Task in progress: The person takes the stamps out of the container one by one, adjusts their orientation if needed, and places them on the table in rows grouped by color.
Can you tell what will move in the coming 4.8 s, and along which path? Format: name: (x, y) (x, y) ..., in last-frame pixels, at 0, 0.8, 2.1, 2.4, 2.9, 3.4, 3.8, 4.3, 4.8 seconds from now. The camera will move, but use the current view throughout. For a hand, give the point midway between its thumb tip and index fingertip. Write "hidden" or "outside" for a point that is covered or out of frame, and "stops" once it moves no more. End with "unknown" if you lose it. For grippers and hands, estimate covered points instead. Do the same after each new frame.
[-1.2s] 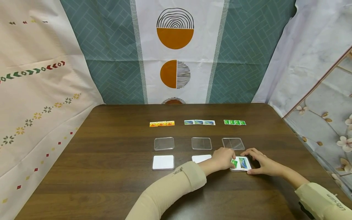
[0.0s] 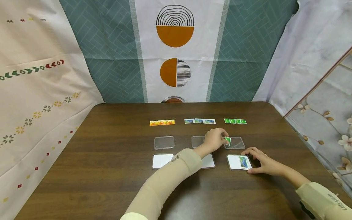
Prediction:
small green stamp: (227, 141) (222, 121) (222, 120) hidden hidden hidden hidden (221, 120) (221, 120)
left hand: (227, 140) (221, 119) (221, 120) (221, 120) (220, 119) (221, 122) (227, 126) (232, 135) (239, 156)

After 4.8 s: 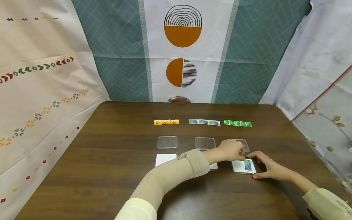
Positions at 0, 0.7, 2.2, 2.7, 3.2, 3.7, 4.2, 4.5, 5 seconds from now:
blue landscape stamp: (248, 165) (248, 164) (248, 165) (249, 167) (248, 163) (246, 161) (242, 153) (238, 150) (232, 146)
left hand: (243, 158) (249, 166) (248, 170) (248, 170) (246, 165) (243, 160) (242, 153) (239, 151) (231, 146)

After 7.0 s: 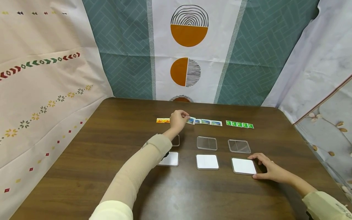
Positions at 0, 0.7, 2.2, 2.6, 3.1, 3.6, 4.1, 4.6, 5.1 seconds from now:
left hand: (188, 116) (183, 115) (181, 122) (183, 123) (182, 122) (172, 122) (154, 124) (143, 124) (139, 125)

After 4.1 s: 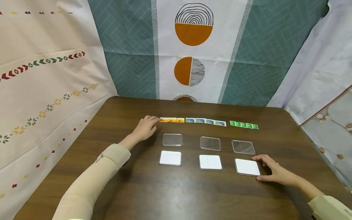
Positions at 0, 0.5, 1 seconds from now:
left hand: (157, 123) (147, 123) (142, 124)

